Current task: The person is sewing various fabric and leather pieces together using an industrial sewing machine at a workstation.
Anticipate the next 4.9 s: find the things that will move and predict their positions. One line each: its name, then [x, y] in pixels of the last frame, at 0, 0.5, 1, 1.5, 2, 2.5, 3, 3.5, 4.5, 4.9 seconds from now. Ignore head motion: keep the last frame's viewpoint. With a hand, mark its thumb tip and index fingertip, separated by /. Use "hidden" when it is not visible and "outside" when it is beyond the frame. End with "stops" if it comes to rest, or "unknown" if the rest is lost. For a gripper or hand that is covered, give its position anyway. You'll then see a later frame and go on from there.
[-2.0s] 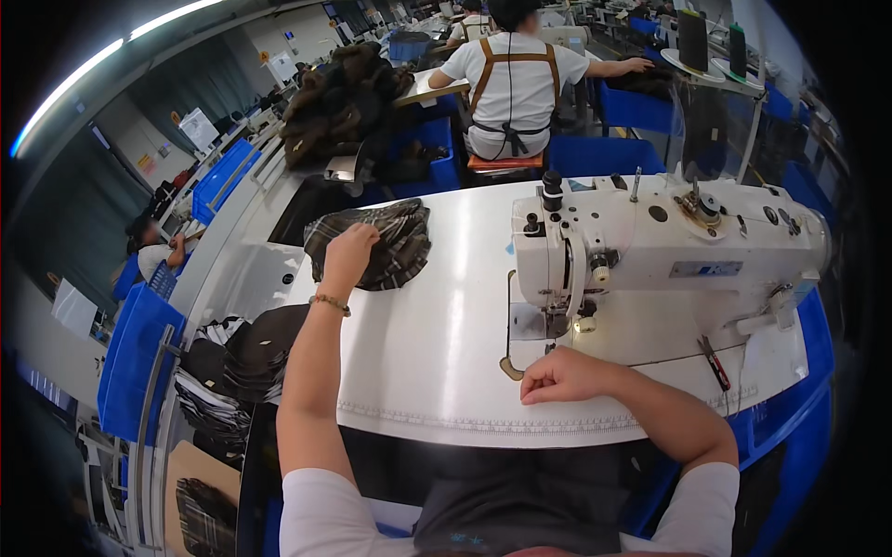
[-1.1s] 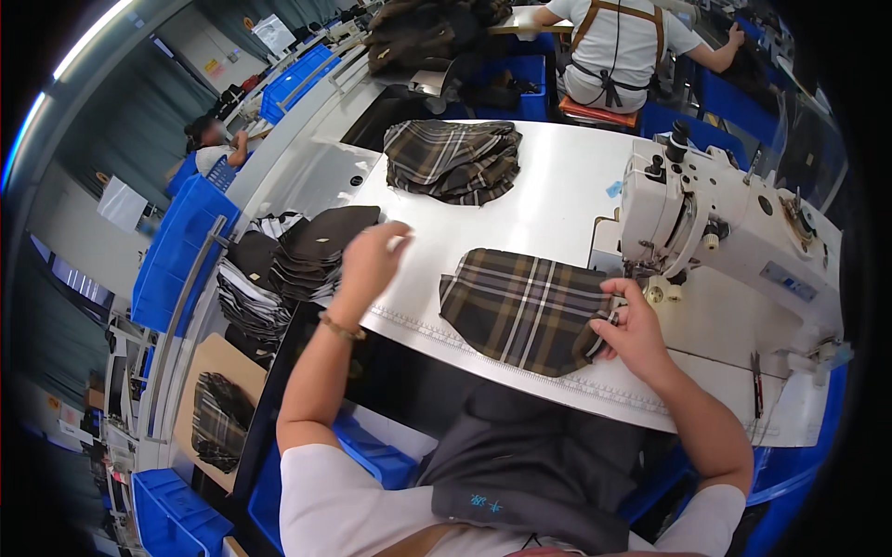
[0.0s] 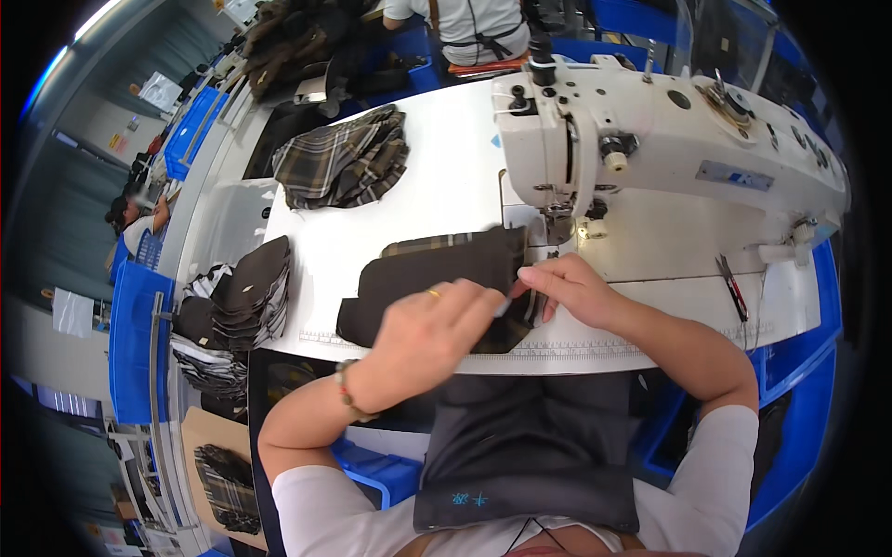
plaid fabric piece: [453, 245] [474, 270] [498, 290] [486, 303] hidden hidden hidden hidden hidden hidden
dark brown fabric piece with sticker: [432, 283] [481, 335] [495, 353] [495, 361] [512, 345] [511, 326] [512, 327] [512, 328] [494, 333] [490, 363]
left hand: [464, 313]/[484, 290] [463, 304]/[461, 257] [451, 338]/[423, 309] [445, 345]/[436, 343] [497, 302]/[502, 292] [502, 291]/[498, 287] [503, 291]/[498, 291] [501, 294]/[495, 293] [503, 280]/[500, 272] [475, 292]/[470, 286]
right hand: [519, 278]/[518, 299] [525, 326]/[537, 315] [533, 327]/[527, 321] [534, 341]/[549, 329] [531, 315]/[548, 312] [530, 298]/[551, 292] [529, 296]/[555, 293] [528, 297]/[556, 295] [531, 305]/[544, 298] [529, 311]/[545, 302]

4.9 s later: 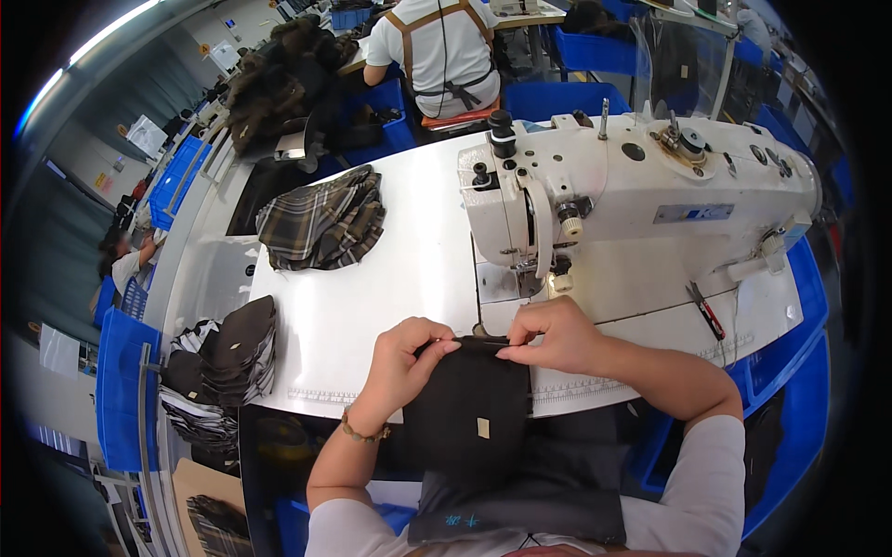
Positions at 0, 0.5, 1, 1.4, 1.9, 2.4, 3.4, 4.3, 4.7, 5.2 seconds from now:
plaid fabric piece: hidden hidden [473, 398] [467, 370] [459, 375] [450, 344] hidden hidden hidden hidden
dark brown fabric piece with sticker: [467, 411] [423, 390] [430, 363] [441, 333] [444, 314] [401, 275] [408, 297] [422, 307] [419, 304] [417, 297]
left hand: [451, 345]/[446, 339] [464, 322]/[459, 327] [482, 296]/[481, 289] [495, 265]/[503, 253] [480, 315]/[492, 277] [456, 296]/[469, 291] [494, 318]/[511, 306] [496, 320]/[515, 303] [492, 314]/[511, 299] [496, 302]/[506, 291]
right hand: [504, 358]/[519, 348] [501, 380]/[483, 375] [514, 344]/[504, 333] [524, 322]/[526, 319] [525, 319]/[525, 314] [510, 332]/[494, 311] [518, 364]/[515, 340] [520, 361]/[521, 342] [517, 357]/[515, 334] [517, 354]/[512, 328]

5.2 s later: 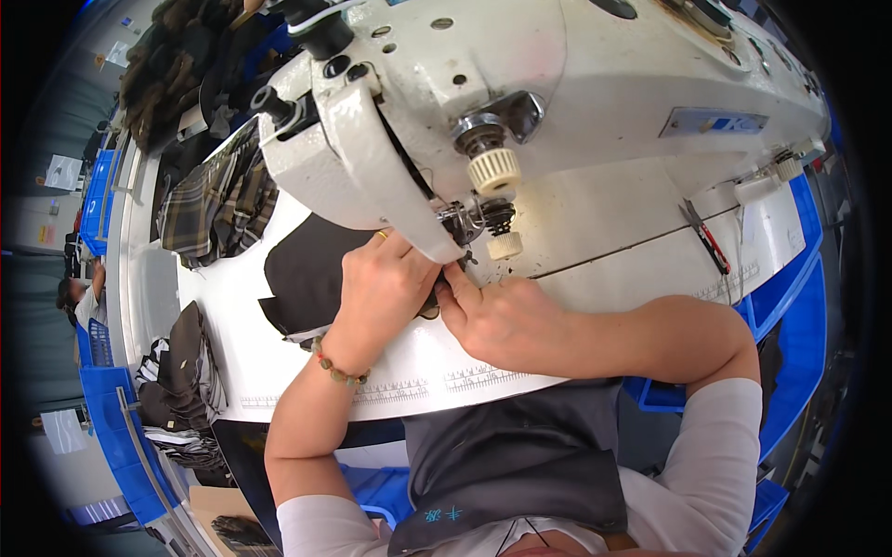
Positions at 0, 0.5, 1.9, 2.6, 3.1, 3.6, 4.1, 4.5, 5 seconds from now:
dark brown fabric piece with sticker: [328, 274] [337, 281] [342, 274] [365, 261] [371, 288] [383, 307] [391, 310] [375, 285] [390, 291]
left hand: [429, 256]/[439, 240] [427, 276]/[447, 257] [431, 285]/[452, 253] [413, 308]/[424, 273] [395, 340]/[418, 297] [420, 359]/[444, 302] [443, 358]/[462, 299] [447, 311]/[456, 260] [446, 339]/[465, 292]
right hand: [469, 316]/[457, 284] [469, 319]/[462, 293] [466, 322]/[452, 298] [468, 306]/[452, 276] [449, 347]/[437, 318] [471, 382]/[462, 361] [481, 390]/[474, 355] [477, 362]/[476, 333] [481, 374]/[473, 340]

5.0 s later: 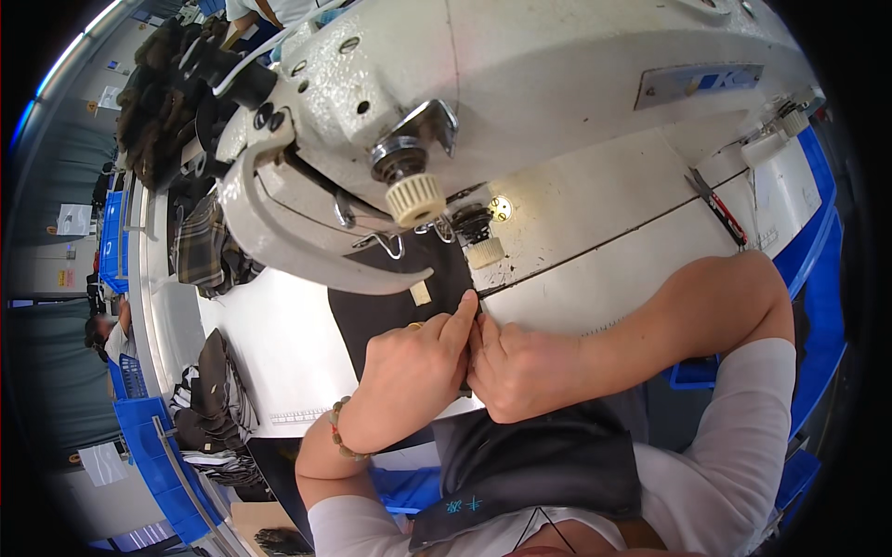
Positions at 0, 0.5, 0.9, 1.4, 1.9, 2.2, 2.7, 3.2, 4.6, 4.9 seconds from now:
dark brown fabric piece with sticker: [397, 301] [398, 302] [360, 289] [397, 261] [399, 267] [400, 262] [342, 281] [332, 270] [332, 264] [322, 268]
left hand: [458, 343]/[471, 294] [459, 343]/[479, 297] [450, 286]/[459, 247] [429, 317]/[434, 299] [439, 331]/[472, 294] [438, 327]/[472, 292] [422, 272]/[442, 250] [430, 269]/[436, 247] [437, 263]/[447, 235] [419, 272]/[430, 251]
right hand: [497, 373]/[485, 341] [497, 367]/[490, 342] [491, 331]/[487, 305] [496, 335]/[484, 306] [500, 358]/[493, 332] [497, 355]/[490, 330] [484, 300]/[479, 280] [486, 312]/[465, 287] [481, 301]/[469, 276] [480, 302]/[465, 280]

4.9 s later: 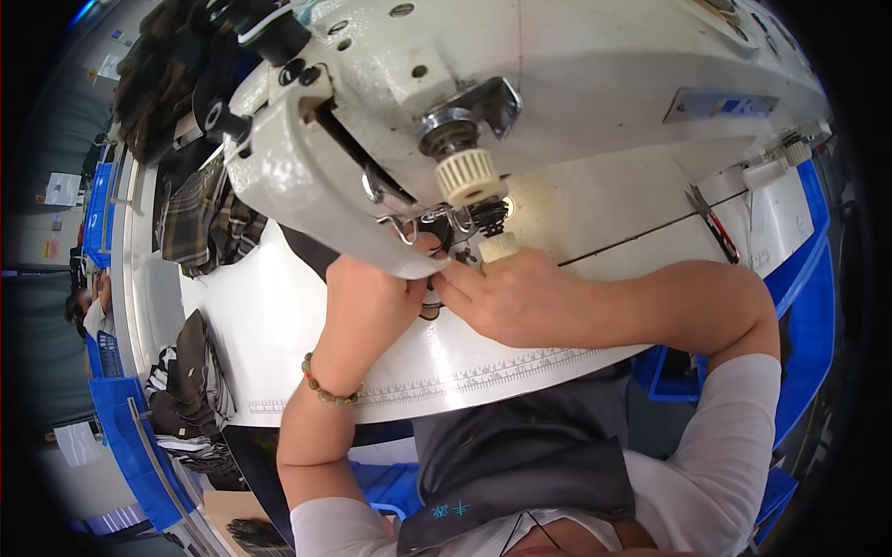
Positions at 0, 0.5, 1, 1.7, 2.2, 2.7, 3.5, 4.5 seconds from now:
dark brown fabric piece with sticker: [314, 252] [319, 275] [337, 273] [314, 259] [395, 355] [393, 361] [393, 363] [399, 369]
left hand: [413, 264]/[427, 244] [430, 284]/[443, 265] [442, 298]/[461, 275] [412, 245]/[410, 228] [401, 288]/[354, 268] [416, 288]/[400, 257] [419, 294]/[423, 282] [430, 319]/[415, 287]
right hand: [473, 299]/[459, 275] [479, 311]/[461, 284] [489, 329]/[473, 301] [474, 296]/[466, 268] [449, 305]/[465, 290] [457, 296]/[465, 293] [454, 308]/[461, 302] [451, 315]/[461, 307]

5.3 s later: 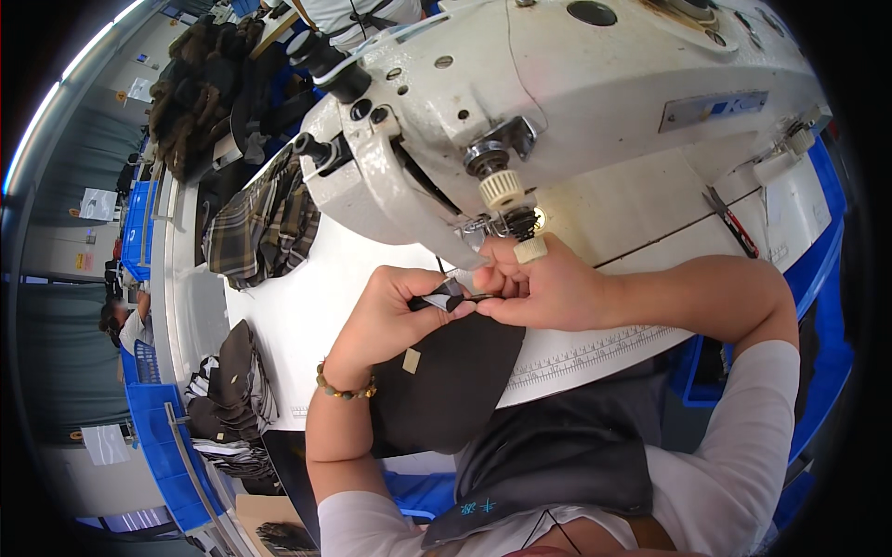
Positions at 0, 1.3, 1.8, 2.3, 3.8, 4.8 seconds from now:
dark brown fabric piece with sticker: [443, 370] [426, 313] [362, 285] [368, 275] [416, 302] [424, 312]
left hand: [461, 311]/[464, 301] [440, 237]/[425, 220] [450, 243]/[451, 233] [472, 245]/[463, 234] [501, 309]/[486, 265] [442, 400]/[439, 387]
right hand: [484, 309]/[496, 303] [513, 284]/[501, 279] [486, 258]/[494, 245] [518, 276]/[522, 269] [531, 286]/[536, 278] [510, 292]/[509, 283]

